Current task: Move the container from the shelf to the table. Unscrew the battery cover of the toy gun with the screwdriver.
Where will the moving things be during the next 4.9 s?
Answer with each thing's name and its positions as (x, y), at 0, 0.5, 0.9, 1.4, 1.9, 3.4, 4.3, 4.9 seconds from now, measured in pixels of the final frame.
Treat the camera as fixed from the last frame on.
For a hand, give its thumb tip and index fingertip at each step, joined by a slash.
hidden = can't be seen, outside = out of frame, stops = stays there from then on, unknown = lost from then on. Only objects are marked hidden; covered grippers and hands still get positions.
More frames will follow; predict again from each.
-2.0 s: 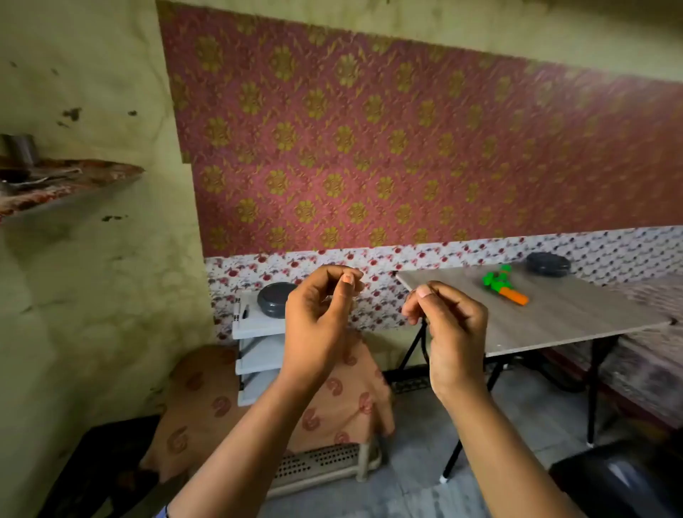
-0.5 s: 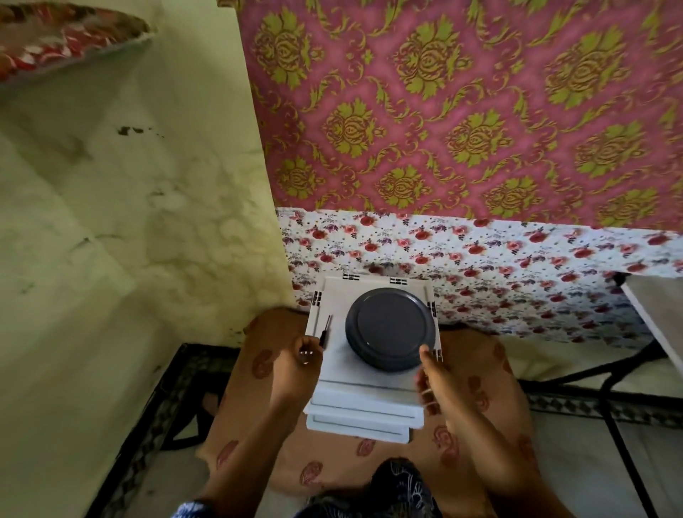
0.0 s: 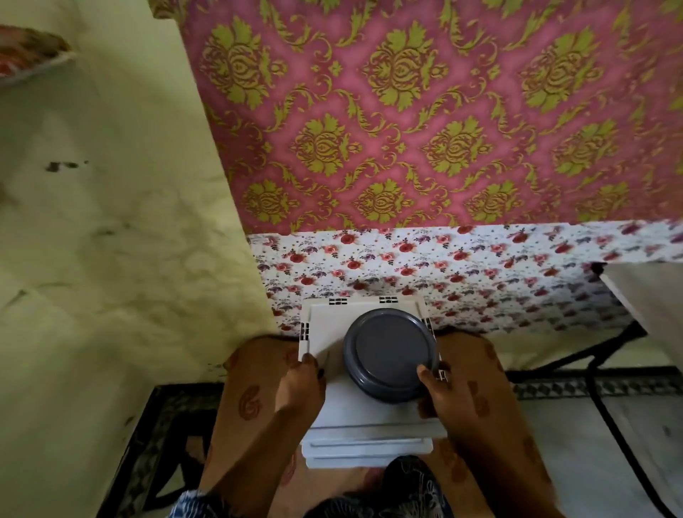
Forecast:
round dark lidded container: (391, 355) (523, 418) outside outside outside outside outside outside
small black screwdriver: (319, 373) (413, 371) outside outside outside outside outside outside
left hand: (322, 371)/(313, 366) (414, 381)/(417, 377) outside outside outside outside outside outside
right hand: (415, 364)/(423, 365) (565, 456)/(572, 457) outside outside outside outside outside outside

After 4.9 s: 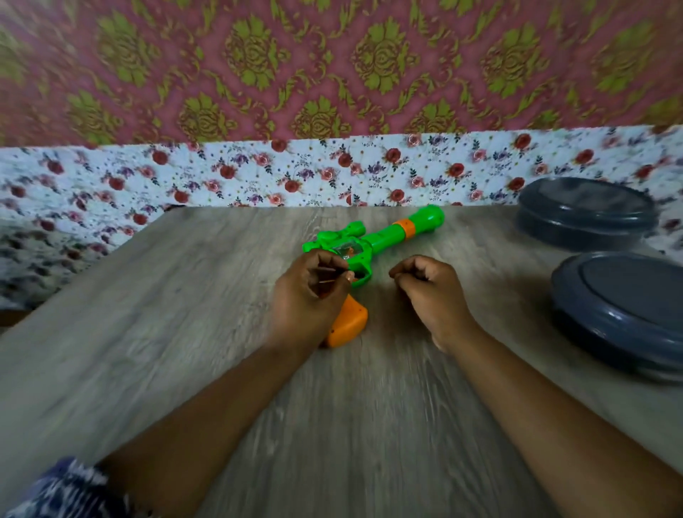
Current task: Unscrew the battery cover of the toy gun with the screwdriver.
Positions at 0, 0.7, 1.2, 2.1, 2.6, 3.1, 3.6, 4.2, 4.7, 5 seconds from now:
small black screwdriver: (336, 277) (369, 282) (412, 269) (413, 269) (414, 259) (344, 286) (345, 282) (351, 285) (345, 287) (342, 296)
green and orange toy gun: (352, 252) (352, 252) (342, 258) (347, 235) (355, 231) (359, 231) (353, 226) stops
orange battery cover: (348, 323) (348, 323) (343, 329) (321, 294) (323, 296) (327, 301) (326, 297) (327, 301) stops
left hand: (351, 276)/(348, 270) (367, 285)/(361, 278) (362, 294)/(315, 298) (318, 258)/(325, 261) (303, 257)/(325, 254) (308, 255)/(334, 264) (309, 251)/(325, 261) (306, 259)/(322, 259) (308, 258)/(322, 266) (313, 259)/(326, 270)
right hand: (397, 277)/(389, 280) (381, 269)/(377, 280) (423, 255)/(412, 266) (419, 260)/(420, 262) (419, 245)/(415, 253) (343, 281)/(333, 286) (346, 272)/(340, 282) (344, 276)/(345, 288) (338, 287)/(325, 285) (333, 277)/(348, 297)

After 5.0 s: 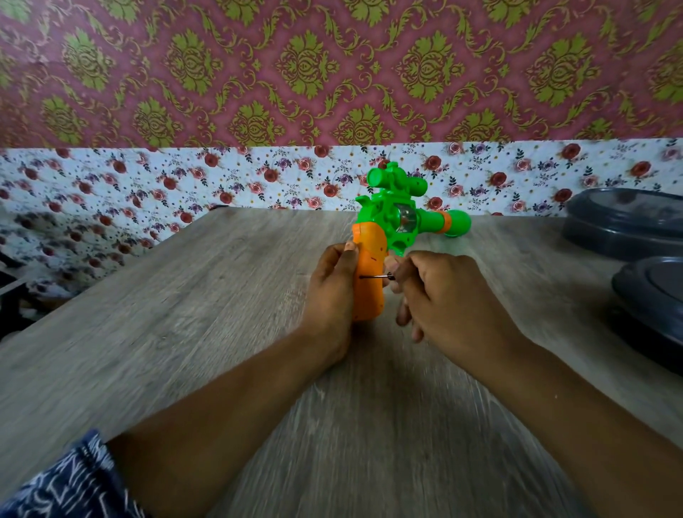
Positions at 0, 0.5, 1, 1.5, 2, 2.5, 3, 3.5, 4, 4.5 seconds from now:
small black screwdriver: (388, 277) (402, 272) (402, 267) (397, 270) (401, 278) (387, 277) (393, 272) (396, 272) (388, 277) (402, 271)
left hand: (355, 245)/(369, 255) (359, 242)/(372, 252) (360, 243)/(372, 253) (356, 244)/(371, 249) (356, 243)/(369, 248) (351, 240)/(361, 229) (342, 241)/(358, 229) (341, 243)/(358, 232) (358, 241)/(365, 229) (356, 248)/(368, 239)
right hand: (381, 255)/(393, 280) (375, 263)/(386, 274) (388, 272)/(391, 270) (384, 271)/(386, 271) (382, 267)/(396, 292) (384, 258)/(395, 296) (378, 270)/(377, 269) (387, 275)/(378, 275) (386, 257)/(395, 287) (394, 271)/(384, 266)

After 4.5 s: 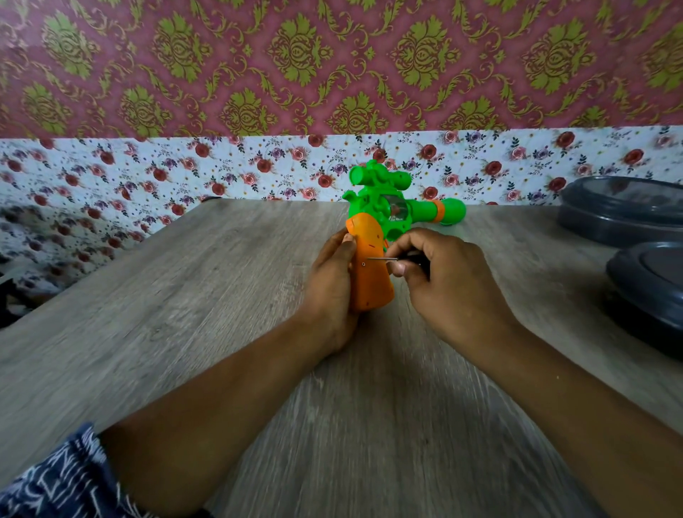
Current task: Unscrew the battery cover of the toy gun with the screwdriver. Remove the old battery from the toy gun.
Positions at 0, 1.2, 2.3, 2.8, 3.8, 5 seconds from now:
small black screwdriver: (399, 258) (404, 264) (457, 240) (394, 286) (491, 280) (390, 238)
green and orange toy gun: (384, 211) (386, 215) (368, 230) (369, 226) (361, 233) (366, 212)
orange battery cover: (372, 281) (387, 297) (389, 300) (383, 284) (473, 284) (482, 283)
black and white AA battery: hidden hidden hidden hidden (370, 252) (369, 269)
black and white AA battery: hidden hidden hidden hidden (361, 255) (360, 269)
left hand: (352, 237)/(365, 228) (379, 249)/(382, 236) (382, 265)/(368, 256) (329, 226)/(385, 244) (342, 238)/(362, 252) (336, 227)/(374, 238)
right hand: (392, 258)/(381, 254) (385, 263)/(387, 274) (431, 237)/(435, 249) (366, 290)/(389, 294) (456, 254)/(475, 258) (386, 236)/(375, 233)

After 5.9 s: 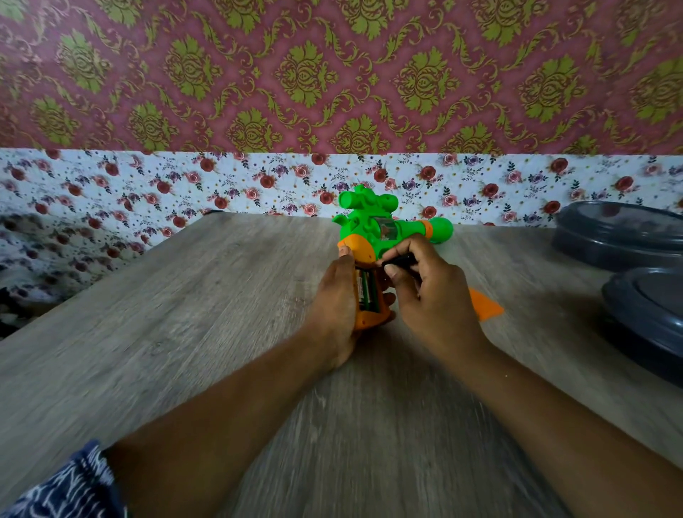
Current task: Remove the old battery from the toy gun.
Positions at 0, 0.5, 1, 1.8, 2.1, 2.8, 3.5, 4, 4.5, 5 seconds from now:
small black screwdriver: (395, 262) (414, 237) (414, 240) (427, 230) (408, 267) (417, 260) (522, 311) (406, 249) (392, 255) (413, 249)
green and orange toy gun: (374, 232) (383, 229) (383, 229) (386, 231) (383, 232) (382, 234) (383, 237) (377, 233) (381, 232) (396, 229)
black and white AA battery: (374, 289) (381, 297) (382, 298) (383, 294) (378, 289) (387, 284) (502, 320) (506, 321) (512, 324) (512, 324)
black and white AA battery: (364, 289) (374, 297) (374, 297) (373, 296) (366, 289) (364, 289) (365, 291) (368, 292) (367, 295) (377, 298)
left hand: (347, 247)/(376, 258) (365, 247)/(387, 261) (374, 245)/(388, 263) (368, 245)/(388, 262) (357, 242)/(387, 258) (353, 241)/(382, 261) (354, 245)/(380, 262) (345, 243)/(386, 265) (358, 241)/(391, 271) (371, 247)/(395, 265)
right hand: (387, 263)/(382, 260) (397, 234)/(401, 243) (398, 229)/(401, 240) (430, 207)/(428, 215) (396, 262)/(378, 248) (382, 262)/(395, 267) (505, 305)/(523, 310) (405, 234)/(390, 245) (392, 246)/(377, 257) (416, 229)/(402, 247)

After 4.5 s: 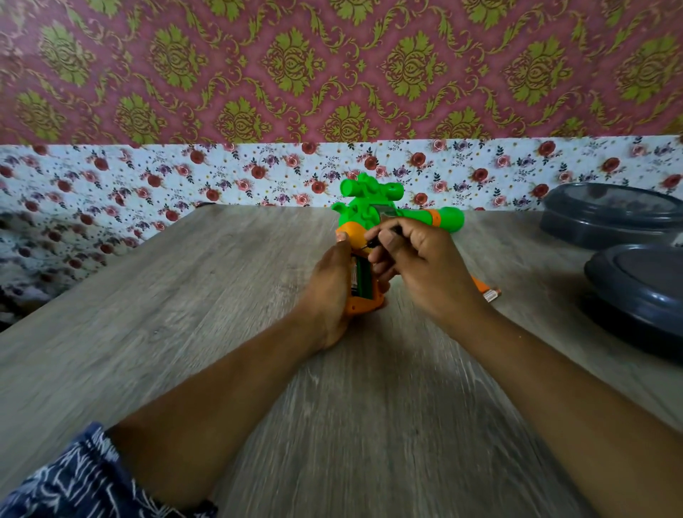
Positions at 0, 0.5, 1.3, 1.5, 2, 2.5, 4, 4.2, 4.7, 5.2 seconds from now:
small black screwdriver: (380, 238) (400, 231) (396, 230) (427, 220) hidden hidden (396, 272) (405, 262) hidden hidden
green and orange toy gun: (369, 217) (384, 213) (372, 220) (377, 219) (376, 220) (377, 222) (385, 219) (383, 218) (383, 220) (375, 228)
black and white AA battery: (355, 277) (366, 279) (364, 279) (363, 277) (393, 257) (505, 303) stops
black and white AA battery: hidden hidden hidden hidden (355, 274) (354, 275) (363, 281) (366, 281) (476, 283) (511, 309)
left hand: (348, 227)/(380, 254) (360, 231)/(384, 248) (368, 238)/(380, 255) (368, 244)/(379, 254) (342, 231)/(383, 249) (344, 232)/(377, 249) (356, 238)/(380, 247) (354, 239)/(385, 253) (366, 239)/(379, 251) (356, 242)/(368, 259)
right hand: (379, 229)/(365, 240) (403, 212)/(389, 230) (405, 207)/(391, 227) (436, 190)/(418, 212) (400, 246)/(401, 244) (512, 292)/(522, 298) (375, 276)/(363, 262) (364, 266)/(379, 267) (479, 266)/(489, 270) (516, 293)/(532, 299)

